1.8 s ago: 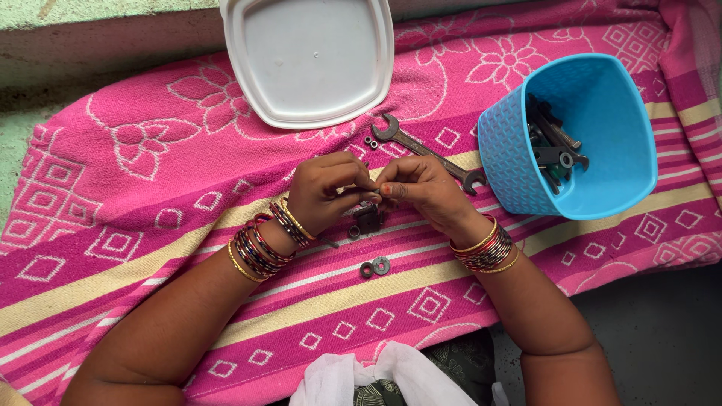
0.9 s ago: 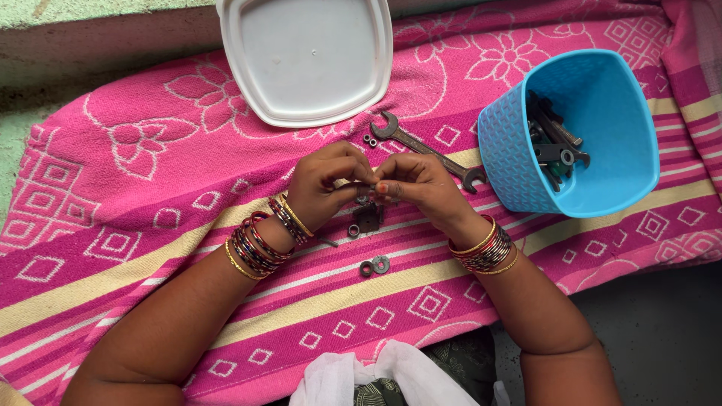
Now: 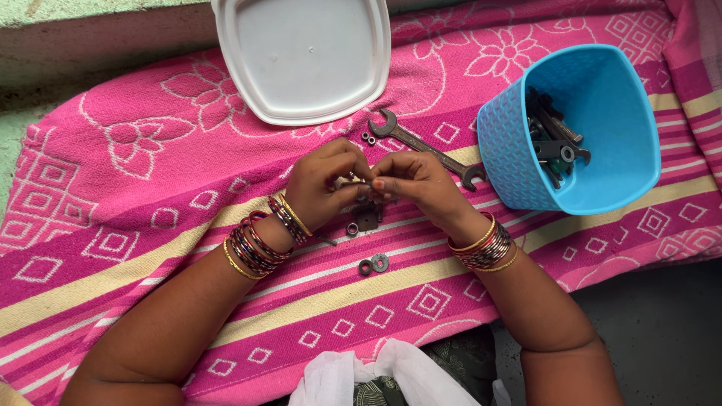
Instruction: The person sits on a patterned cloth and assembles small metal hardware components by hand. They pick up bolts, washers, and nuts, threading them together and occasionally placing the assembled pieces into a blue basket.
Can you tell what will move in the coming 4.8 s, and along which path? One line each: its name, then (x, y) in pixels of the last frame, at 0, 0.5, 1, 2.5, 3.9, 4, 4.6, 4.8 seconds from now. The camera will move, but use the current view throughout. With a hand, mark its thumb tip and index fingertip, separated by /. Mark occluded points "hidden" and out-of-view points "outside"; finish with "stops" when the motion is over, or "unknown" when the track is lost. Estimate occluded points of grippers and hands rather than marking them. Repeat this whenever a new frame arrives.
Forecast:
left hand: (369, 191)/(365, 177) (368, 188)/(368, 175) (363, 179)/(376, 165) (367, 179)/(372, 167) (372, 184)/(369, 176) stops
right hand: (378, 185)/(373, 182) (378, 183)/(376, 180) (382, 179)/(378, 173) (379, 176)/(379, 176) (383, 178)/(383, 173) (384, 178)/(382, 171) (400, 165)/(399, 157) (517, 123)/(518, 126)

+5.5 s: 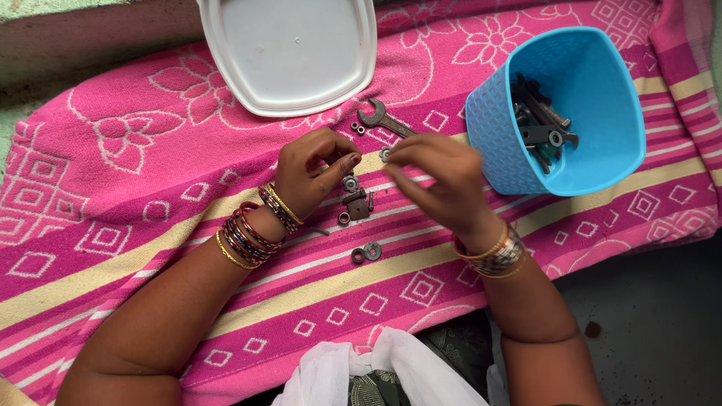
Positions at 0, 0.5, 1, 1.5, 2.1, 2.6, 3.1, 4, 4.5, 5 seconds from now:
dark thick bolt: (371, 201) (369, 187) (367, 172) (365, 162) (366, 167) (373, 159) (370, 162) (366, 164) (365, 161) (366, 171)
left hand: (357, 158)/(356, 154) (360, 164)/(358, 158) (345, 146)/(355, 148) (361, 171)/(365, 150) (356, 165)/(358, 156) (366, 176)/(364, 155) (363, 173)/(364, 148) (362, 172)/(356, 158) (359, 162)/(363, 145) (363, 175)/(364, 164)
right hand: (387, 165)/(395, 162) (364, 204)/(360, 187) (374, 177)/(371, 167) (376, 164)/(371, 158) (377, 165)/(360, 167) (381, 157)/(372, 150) (378, 158)/(374, 150) (378, 159)/(372, 160) (376, 158)/(365, 167) (372, 182)/(358, 186)

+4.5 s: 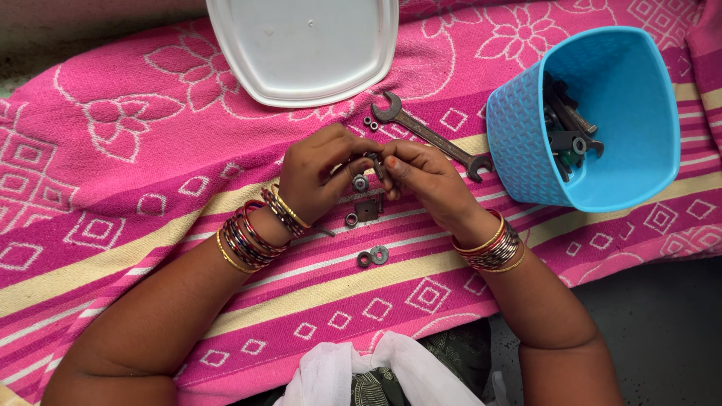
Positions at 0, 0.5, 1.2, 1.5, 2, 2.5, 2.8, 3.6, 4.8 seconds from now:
dark thick bolt: (377, 161) (377, 172) (383, 174) (385, 174) (380, 178) (384, 172) (387, 168) (379, 164) (378, 165)
left hand: (371, 164)/(377, 146) (375, 179)/(377, 166) (377, 187)/(356, 182) (378, 185)/(372, 161) (382, 187)/(375, 171) (379, 180)/(354, 180) (374, 167)/(363, 155) (375, 170)/(363, 159) (378, 177)/(365, 160)
right hand: (389, 159)/(376, 167) (383, 186)/(367, 187) (372, 195)/(378, 187) (384, 188)/(386, 186) (378, 187)/(382, 186) (375, 192)/(377, 183) (385, 174)/(382, 163) stops

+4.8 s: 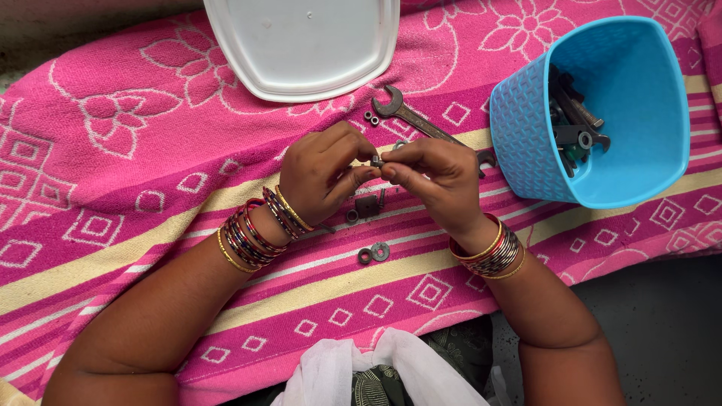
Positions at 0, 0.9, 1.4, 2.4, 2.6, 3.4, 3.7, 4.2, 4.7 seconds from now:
dark thick bolt: (381, 161) (588, 140) outside hidden hidden hidden hidden hidden hidden
small silver nut: (376, 161) (596, 138) outside hidden hidden hidden hidden hidden hidden
long thin rusty bolt: hidden hidden hidden hidden (348, 165) (348, 165) (348, 165) (348, 165) (364, 169)
left hand: (381, 174)/(368, 157) (371, 169)/(357, 175) (366, 160)/(353, 175) (362, 151)/(352, 167) (352, 139)/(352, 150) (344, 138)/(345, 135) (348, 135)/(344, 135) (323, 128)/(343, 139) (341, 151)/(343, 149)
right hand: (390, 167)/(387, 158) (424, 151)/(411, 138) outside outside outside outside outside (346, 166)/(345, 156) (363, 178)/(363, 166)

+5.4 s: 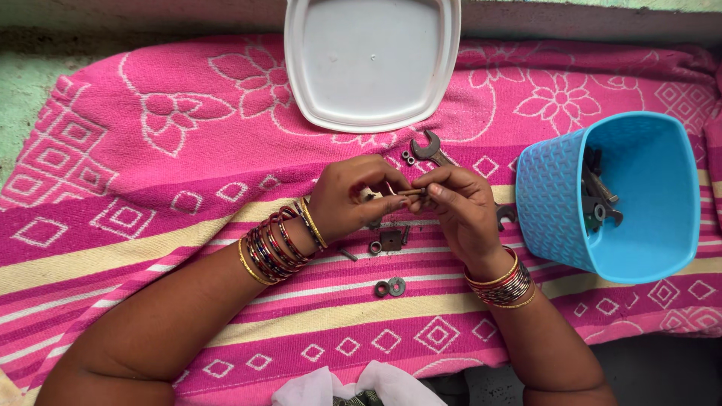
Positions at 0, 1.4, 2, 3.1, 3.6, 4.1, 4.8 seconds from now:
long thin rusty bolt: (411, 193) hidden (385, 160) (414, 223) stops
flower-shaped metal washer: (434, 188) (434, 188) (434, 201) (428, 210) (422, 224) stops
left hand: (405, 202)/(406, 185) (383, 168)/(393, 160) (385, 178)/(387, 135) (409, 232)/(426, 198) stops
right hand: (437, 186)/(423, 182) (446, 231)/(446, 217) (440, 202)/(444, 192) (432, 217)/(441, 209) (424, 234)/(430, 222) (418, 236)/(427, 226) (414, 228)/(415, 217)

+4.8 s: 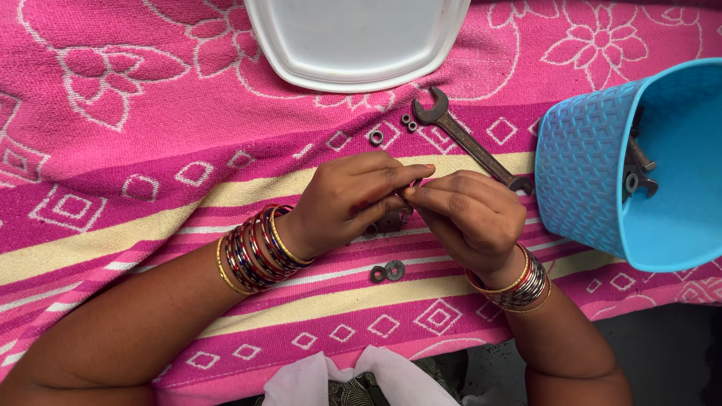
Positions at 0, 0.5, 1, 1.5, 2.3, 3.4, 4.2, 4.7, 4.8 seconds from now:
right hand: (416, 201)/(418, 191) (431, 196)/(437, 184) (426, 195)/(433, 185) (420, 207)/(425, 195) (429, 202)/(436, 189) (424, 197)/(435, 191) (433, 197)/(448, 188) (428, 196)/(441, 196) (425, 198)/(440, 194)

